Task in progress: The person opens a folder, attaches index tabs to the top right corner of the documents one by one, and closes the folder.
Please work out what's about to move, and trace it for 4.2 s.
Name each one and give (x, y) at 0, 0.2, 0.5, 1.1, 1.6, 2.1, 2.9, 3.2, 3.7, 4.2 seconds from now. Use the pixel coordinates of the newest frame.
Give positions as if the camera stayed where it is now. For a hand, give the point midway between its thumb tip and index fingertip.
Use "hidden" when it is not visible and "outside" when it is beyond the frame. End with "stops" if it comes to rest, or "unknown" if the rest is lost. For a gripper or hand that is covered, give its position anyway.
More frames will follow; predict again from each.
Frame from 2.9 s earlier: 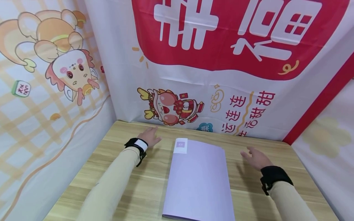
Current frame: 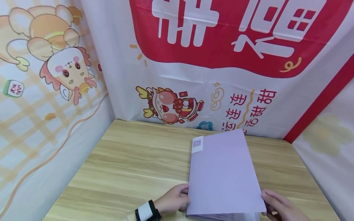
lavender folder with documents: (223, 176) (225, 173) (219, 176) (202, 170) (200, 174) (198, 171) (198, 171) (198, 171) (199, 172) (200, 174)
left hand: (188, 192) (194, 192) (197, 192) (163, 177) (123, 163) (128, 161) (142, 170) (143, 170) (149, 174) (149, 175)

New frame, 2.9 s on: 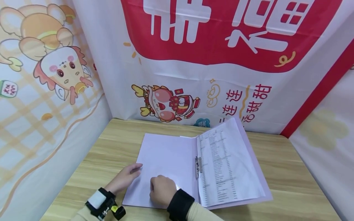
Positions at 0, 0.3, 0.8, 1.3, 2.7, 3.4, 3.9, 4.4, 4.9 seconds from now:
lavender folder with documents: (195, 168) (195, 168) (195, 169) (196, 170) (189, 172) (182, 174) (181, 174) (177, 177) (176, 180)
left hand: (138, 168) (140, 168) (146, 171) (146, 173) (152, 168) (179, 170) (175, 171) (170, 176) (171, 179)
right hand: (152, 191) (171, 172) (204, 164) (210, 165) (192, 169) (188, 170) (182, 168) (181, 172) (181, 175)

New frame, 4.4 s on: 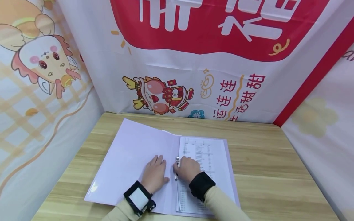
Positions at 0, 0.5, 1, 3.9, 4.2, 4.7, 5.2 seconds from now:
pad of yellow index tabs: hidden hidden hidden hidden outside (261, 203) (229, 192)
left hand: (165, 170) (166, 172) (180, 174) unknown
right hand: (176, 165) (177, 168) (204, 179) unknown

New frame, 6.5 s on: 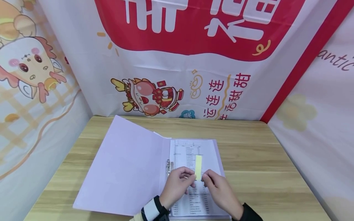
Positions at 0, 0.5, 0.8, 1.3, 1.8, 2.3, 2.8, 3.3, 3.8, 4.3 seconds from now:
pad of yellow index tabs: (199, 168) (198, 170) (195, 178) (197, 183) (197, 181) (197, 181) (197, 179) (196, 179) (196, 181) (196, 186)
left hand: (193, 174) (192, 171) (188, 165) (189, 175) (189, 177) (191, 178) (189, 176) (189, 171) (192, 176) (194, 183)
right hand: (200, 177) (197, 182) (199, 187) (203, 186) (201, 183) (200, 180) (200, 178) (200, 178) (201, 178) (205, 177)

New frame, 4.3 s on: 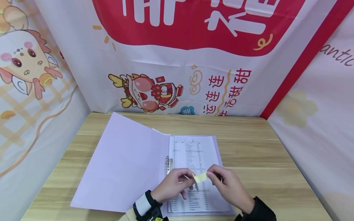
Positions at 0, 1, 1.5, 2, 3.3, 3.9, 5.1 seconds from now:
pad of yellow index tabs: (195, 183) (197, 181) (193, 181) (201, 206) hidden (194, 220) (194, 220)
single yellow index tab: (201, 177) (211, 177) (220, 172) (218, 173) (220, 166) (220, 144) (215, 142)
left hand: (193, 180) (192, 180) (191, 178) (195, 205) unknown
right hand: (204, 175) (218, 176) (226, 173) (223, 174) (225, 167) (224, 145) (218, 142)

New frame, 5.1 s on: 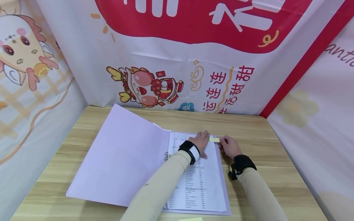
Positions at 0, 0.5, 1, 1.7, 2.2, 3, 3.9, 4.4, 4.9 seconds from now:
right hand: (217, 140) (217, 141) (218, 141) (218, 142) (218, 142) (219, 142) (208, 141) (213, 141) (211, 141)

